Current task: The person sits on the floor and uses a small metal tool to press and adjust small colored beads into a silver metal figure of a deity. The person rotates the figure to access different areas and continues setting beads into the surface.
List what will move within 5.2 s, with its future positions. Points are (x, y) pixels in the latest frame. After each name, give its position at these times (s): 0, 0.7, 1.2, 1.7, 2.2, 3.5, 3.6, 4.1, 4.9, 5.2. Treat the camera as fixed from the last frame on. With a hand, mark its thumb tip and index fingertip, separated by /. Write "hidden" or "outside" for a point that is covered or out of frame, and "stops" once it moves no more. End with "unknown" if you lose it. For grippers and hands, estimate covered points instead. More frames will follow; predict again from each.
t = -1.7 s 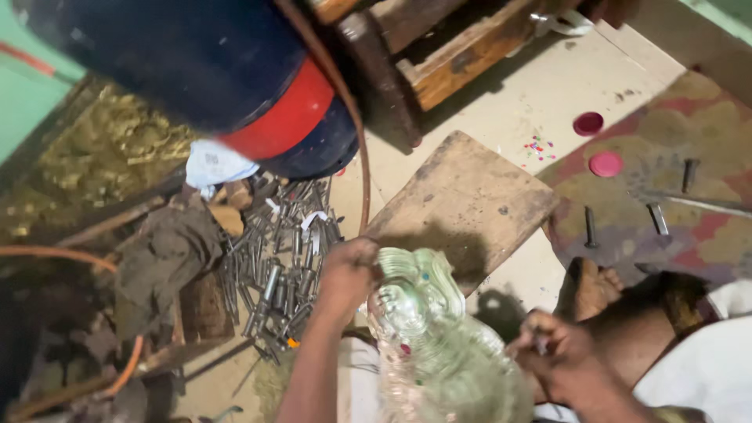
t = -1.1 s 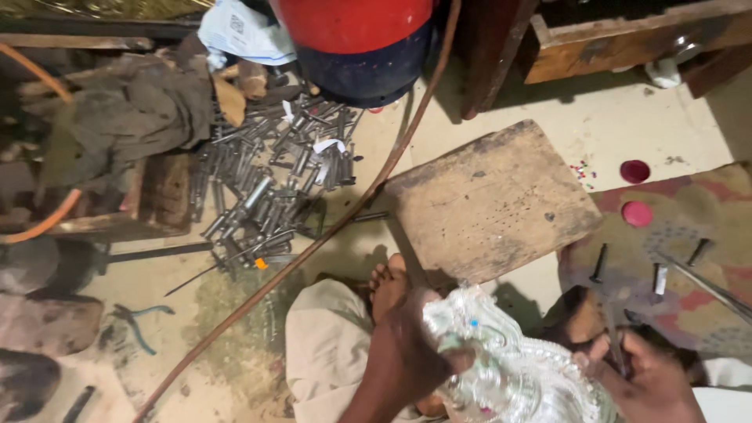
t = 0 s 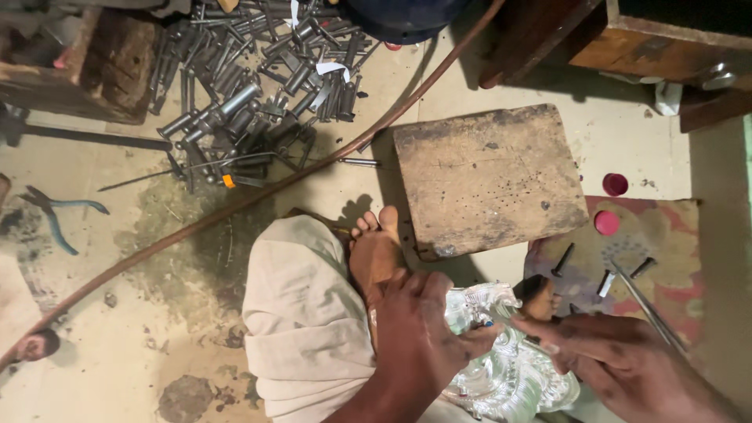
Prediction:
thin metal file: (517, 323) (487, 339) (478, 340) (497, 327) (487, 340) (520, 341) (518, 340) (494, 345) (478, 340) (482, 354)
left hand: (492, 339)/(450, 298) (486, 349)/(448, 306) (486, 347)/(449, 304) (491, 346)/(446, 309) (485, 352)/(448, 309) (489, 345)/(443, 320) (491, 347)/(442, 318) (482, 352)/(444, 324) (488, 349)/(450, 312) (480, 355)/(450, 314)
right hand: (574, 369)/(552, 342) (575, 380)/(526, 342) (564, 365)/(534, 337) (559, 360)/(516, 324) (592, 323)/(528, 331) (592, 378)/(563, 350) (594, 373)/(573, 353) (539, 381)/(501, 344) (569, 395)/(552, 330) (574, 411)/(546, 354)

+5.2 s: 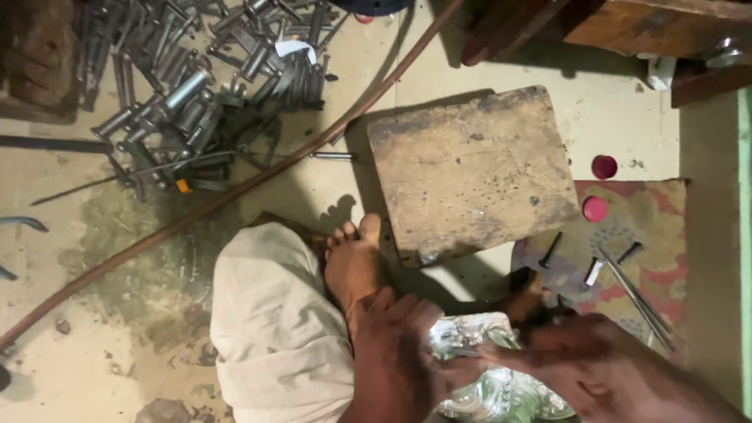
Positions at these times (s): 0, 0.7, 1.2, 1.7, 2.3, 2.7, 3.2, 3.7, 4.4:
silver deity figure: (493, 378) (493, 376) (507, 363) (534, 368) (502, 359) (498, 354) (495, 353) (499, 364) (519, 366)
thin metal file: (472, 351) (468, 347) (598, 343) (625, 349) (501, 323) (491, 331) (479, 323) (480, 328) hidden
left hand: (474, 366)/(440, 325) (475, 359)/(438, 324) (490, 349)/(442, 305) (505, 355)/(474, 297) (494, 338)/(462, 288) (488, 333)/(462, 281) (495, 331)/(455, 292) (468, 339)/(442, 305) (469, 325)/(475, 262)
right hand: (566, 406)/(537, 349) (533, 402)/(501, 349) (605, 369)/(600, 332) (627, 375)/(626, 343) (517, 355)/(509, 325) (511, 361)/(504, 333) (511, 363)/(496, 331) (518, 364)/(494, 334) (597, 261)/(596, 254)

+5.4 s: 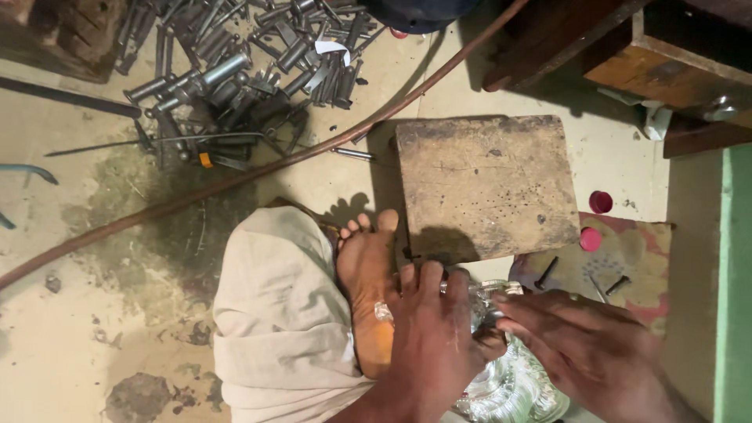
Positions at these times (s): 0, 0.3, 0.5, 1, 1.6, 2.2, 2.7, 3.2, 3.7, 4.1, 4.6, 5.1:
short flat steel punch: (498, 315) (499, 315) (502, 313) (508, 310) (515, 306) (530, 301) (533, 310) (525, 314) (523, 309) (516, 312) (519, 316) (529, 320)
right hand: (525, 333)/(509, 302) (525, 340)/(508, 309) (529, 347)/(506, 308) (525, 360)/(487, 306) (544, 341)/(526, 307) (532, 303)/(540, 277) (541, 318)/(554, 287) (544, 312)/(559, 286) (525, 326)/(532, 296) (521, 326)/(521, 298) (540, 317)/(555, 293) (550, 333)/(567, 311)

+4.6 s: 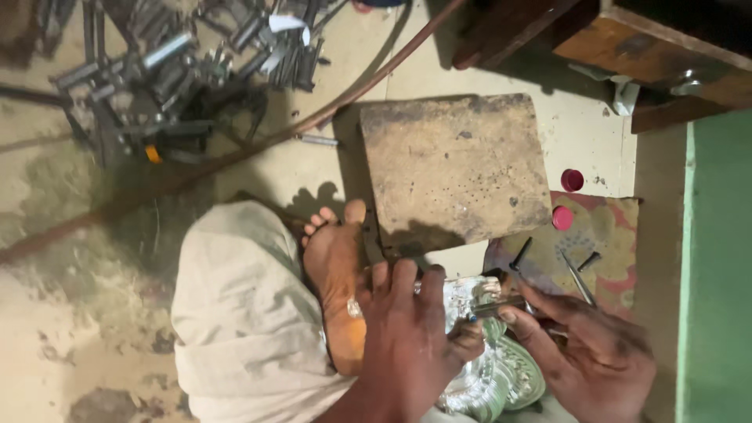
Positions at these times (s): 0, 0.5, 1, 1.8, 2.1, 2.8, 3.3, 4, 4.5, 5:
silver deity figure: (485, 355) (485, 349) (489, 345) (488, 347) (490, 352) (509, 340) (502, 341) (481, 326) (467, 328) (454, 331)
short flat steel punch: (498, 308) (512, 310) (509, 307) (507, 305) (516, 311) (547, 314) (539, 244) (449, 307) (428, 298) (424, 301)
left hand: (472, 333)/(438, 279) (469, 320)/(442, 263) (469, 319)/(446, 264) (467, 325)/(449, 265) (466, 321)/(445, 274) (480, 251)/(468, 265) (404, 284)/(414, 297) (419, 324)/(414, 312) (414, 326)/(406, 313) (414, 325)/(406, 301)
right hand: (519, 310)/(533, 286) (529, 323)/(545, 301) (523, 317)/(544, 290) (522, 314)/(541, 283) (530, 315)/(555, 294) (558, 321)/(560, 311) (549, 242)/(550, 225) (460, 315)/(472, 287) (443, 309)/(446, 277) (435, 314)/(433, 280)

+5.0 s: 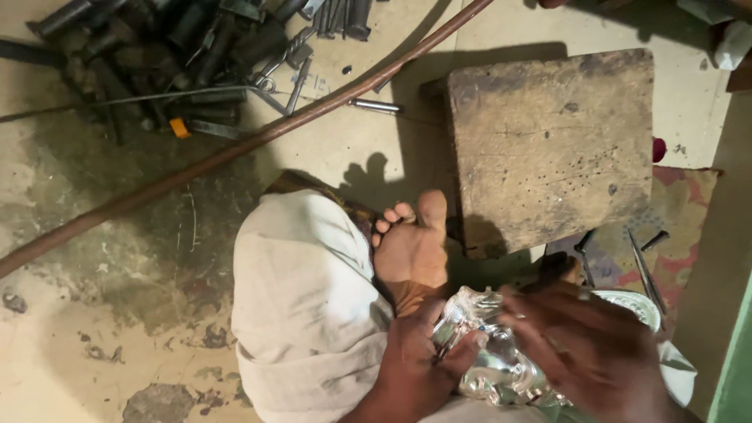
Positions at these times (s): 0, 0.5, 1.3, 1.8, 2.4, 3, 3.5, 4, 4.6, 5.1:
silver deity figure: (529, 350) (521, 356) (534, 345) (540, 341) (527, 352) (527, 361) (530, 332) (496, 200) (557, 185) (580, 190)
short flat steel punch: (493, 314) (498, 312) (505, 310) (512, 316) hidden hidden (651, 285) hidden hidden (704, 311)
left hand: (477, 338)/(465, 307) (476, 341)/(460, 301) (469, 339)/(460, 297) (474, 337)/(462, 313) (473, 337)/(463, 300) (478, 339)/(461, 300) (421, 299)/(420, 308) (361, 249)/(368, 215) (452, 244)/(468, 232) (484, 252)/(484, 236)
right hand: (506, 328)/(507, 291) (498, 328)/(491, 285) (524, 314)/(537, 294) (515, 330)/(530, 297) (499, 330)/(481, 280) (511, 340)/(472, 290) (696, 274)/(681, 254) outside/(748, 219) (629, 240)/(596, 199) (734, 322)/(741, 287)

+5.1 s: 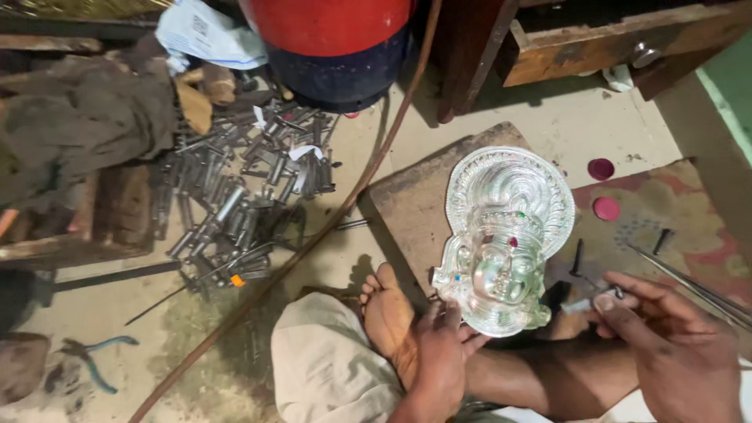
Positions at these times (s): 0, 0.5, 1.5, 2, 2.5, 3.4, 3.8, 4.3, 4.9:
silver deity figure: (505, 241) (495, 245) (489, 244) (485, 243) (485, 243) (496, 249) (485, 247) (490, 245) (484, 248)
short flat steel punch: (590, 301) (467, 262) (449, 278) (443, 276) (439, 276) (469, 293) (470, 300) (471, 302) (475, 305)
left hand: (453, 305)/(456, 294) (459, 301)/(432, 285) (458, 304)/(435, 280) (455, 300)/(436, 285) (454, 299)/(434, 286) (454, 309)/(454, 291) stops
right hand: (607, 302)/(608, 276) (471, 262)/(472, 243) (453, 279)/(446, 261) (447, 272)/(434, 253) (445, 271)/(434, 251) (480, 297)/(479, 285) (482, 314)/(482, 306) stops

